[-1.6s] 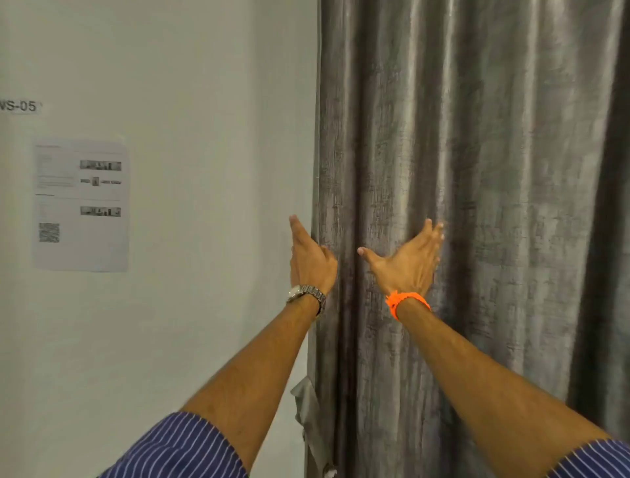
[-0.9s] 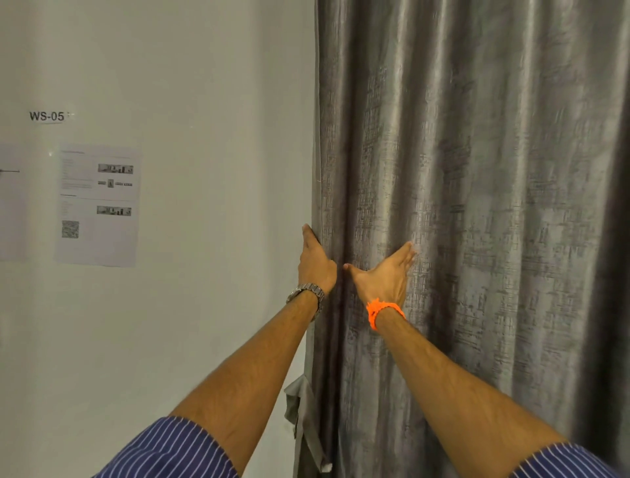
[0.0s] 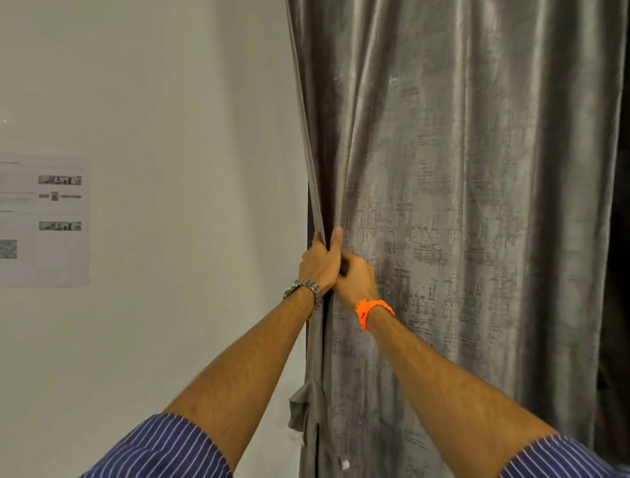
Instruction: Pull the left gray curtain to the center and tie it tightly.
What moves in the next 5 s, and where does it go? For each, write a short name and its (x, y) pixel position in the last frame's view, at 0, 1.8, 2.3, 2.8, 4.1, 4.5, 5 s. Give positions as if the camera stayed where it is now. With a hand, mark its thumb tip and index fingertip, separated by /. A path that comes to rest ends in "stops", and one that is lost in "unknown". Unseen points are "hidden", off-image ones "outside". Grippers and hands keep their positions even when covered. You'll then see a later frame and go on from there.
gray curtain: (453, 232) (490, 231) (460, 236) (460, 237) (522, 204) (498, 199) (491, 225)
left hand: (340, 228)/(326, 240) (392, 241)/(395, 244) (370, 237)/(374, 252) (394, 238)/(378, 245) (472, 226)/(466, 226) (430, 238)/(425, 238) (417, 250)/(412, 251)
right hand: (329, 270)/(325, 265) (414, 276)/(421, 248) unknown

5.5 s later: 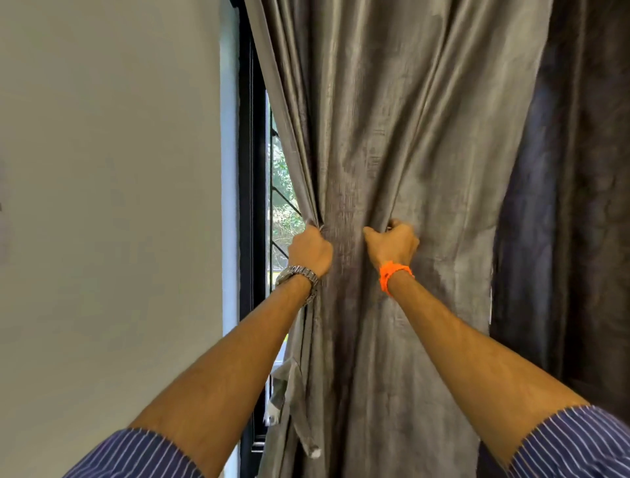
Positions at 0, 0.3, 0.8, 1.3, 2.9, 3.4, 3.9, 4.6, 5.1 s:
gray curtain: (394, 197) (376, 181) (370, 186) (390, 202) (350, 188) (342, 168) (347, 129) (318, 210) (217, 183)
left hand: (316, 239)/(315, 235) (324, 232)/(319, 234) (332, 255)/(327, 232) (341, 252)/(325, 239) (376, 244)/(365, 266) (358, 225)/(330, 203) (354, 168)/(336, 153) (311, 137)/(309, 132) (203, 112)/(203, 106)
right hand: (367, 228)/(371, 235) (332, 213)/(341, 223) (325, 237)/(320, 245) (367, 240)/(363, 242) (362, 288)/(368, 276) unknown

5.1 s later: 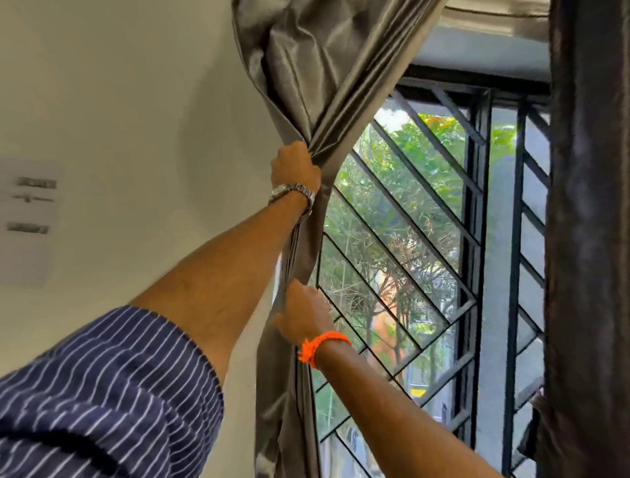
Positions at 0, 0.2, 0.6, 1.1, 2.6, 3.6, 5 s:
gray curtain: (308, 232) (268, 221) (195, 215) (260, 192) (343, 363) (297, 408) (324, 411)
gray fabric tieback strap: (279, 429) (279, 429) (279, 429) (279, 429) (279, 429) (291, 466) outside
left hand: (303, 165)/(300, 159) (265, 152)/(263, 146) (190, 144)/(188, 135) (240, 203)/(239, 197) (351, 423)/(341, 455) (262, 443)/(254, 431) (300, 430)/(318, 437)
right hand: (280, 311)/(289, 298) (234, 297)/(245, 285) (159, 295)/(172, 286) (183, 326)/(189, 325) (351, 438)/(351, 448) (301, 475)/(309, 456) (322, 459)/(338, 432)

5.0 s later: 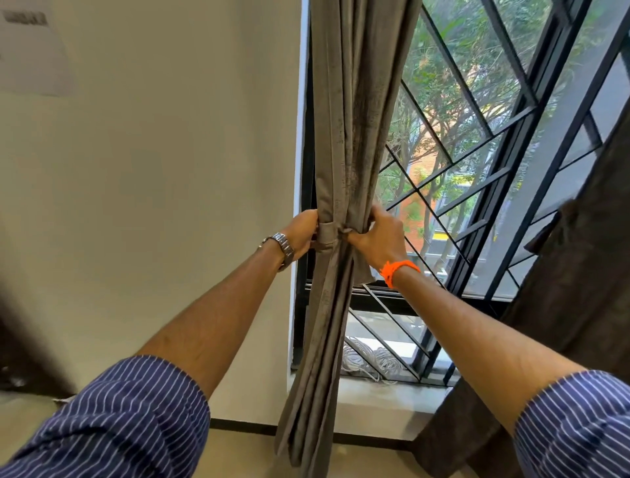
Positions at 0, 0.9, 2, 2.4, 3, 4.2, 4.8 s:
gray curtain: (345, 197) (341, 178) (334, 160) (329, 165) (301, 168) (318, 161) (344, 138)
gray fabric tieback strap: (333, 235) (364, 242) (345, 206) (341, 207) (311, 213) (324, 214) (328, 213)
left hand: (324, 211)/(339, 218) (352, 232)/(357, 223) (356, 210)/(341, 192) (341, 208)/(332, 205) (310, 223)/(304, 222) (327, 215)/(313, 209) (327, 212)/(313, 213)
right hand: (341, 228)/(356, 213) (365, 229)/(363, 219) (344, 199)/(341, 192) (363, 226)/(345, 207) (322, 206)/(315, 200) (343, 206)/(353, 192) (336, 223)/(342, 212)

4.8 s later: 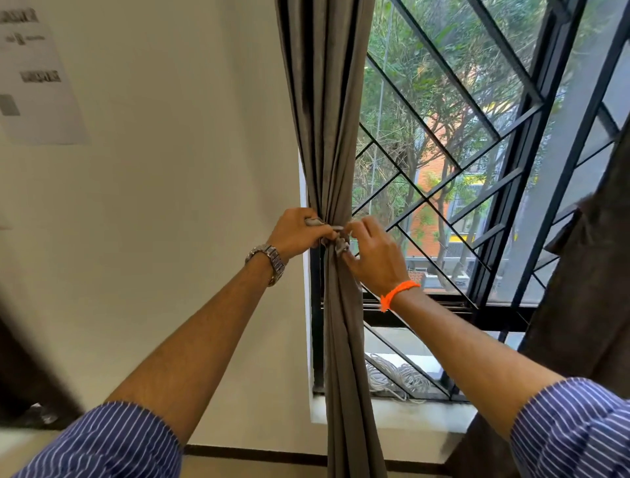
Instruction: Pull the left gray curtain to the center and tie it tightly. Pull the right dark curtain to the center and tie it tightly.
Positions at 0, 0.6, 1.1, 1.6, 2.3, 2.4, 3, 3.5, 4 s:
gray fabric tieback strap: (335, 235) (347, 237) (345, 233) (344, 233) (343, 232) (342, 232) (342, 232) hidden hidden
left hand: (334, 234)/(320, 237) (331, 227)/(323, 229) (335, 224)/(322, 217) (356, 204)/(367, 174) (426, 181)/(420, 130) (443, 177)/(433, 126) outside outside outside
right hand: (344, 245)/(350, 233) (374, 248)/(375, 249) (370, 248)/(367, 240) (365, 210)/(367, 193) (445, 178)/(456, 137) (468, 175)/(482, 133) outside outside outside

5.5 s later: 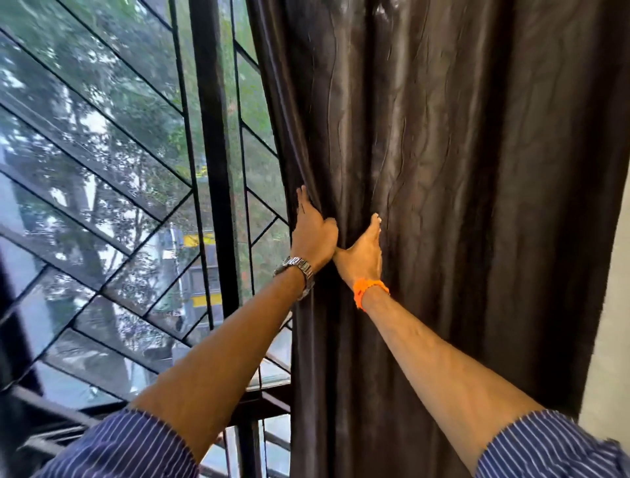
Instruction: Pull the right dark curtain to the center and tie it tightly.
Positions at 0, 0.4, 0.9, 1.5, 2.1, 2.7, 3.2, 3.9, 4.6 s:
dark brown curtain: (448, 227) (459, 222) (468, 227) (506, 202) (494, 199) (473, 198) (510, 181) (483, 177) (423, 193)
left hand: (332, 222)/(308, 185) (372, 213)/(324, 185) (350, 207)/(343, 208) (432, 192)/(422, 187) (439, 190)/(432, 200) (421, 204)/(411, 203) (459, 192)/(453, 190) (466, 196)/(456, 196) (420, 182)/(433, 212)
right hand: (323, 240)/(376, 215) (348, 238)/(348, 237) (366, 242)/(364, 221) (443, 207)/(511, 185) (434, 223)/(438, 206) (419, 244)/(415, 217) (522, 207)/(589, 181) (501, 227)/(494, 200) (414, 239)/(413, 222)

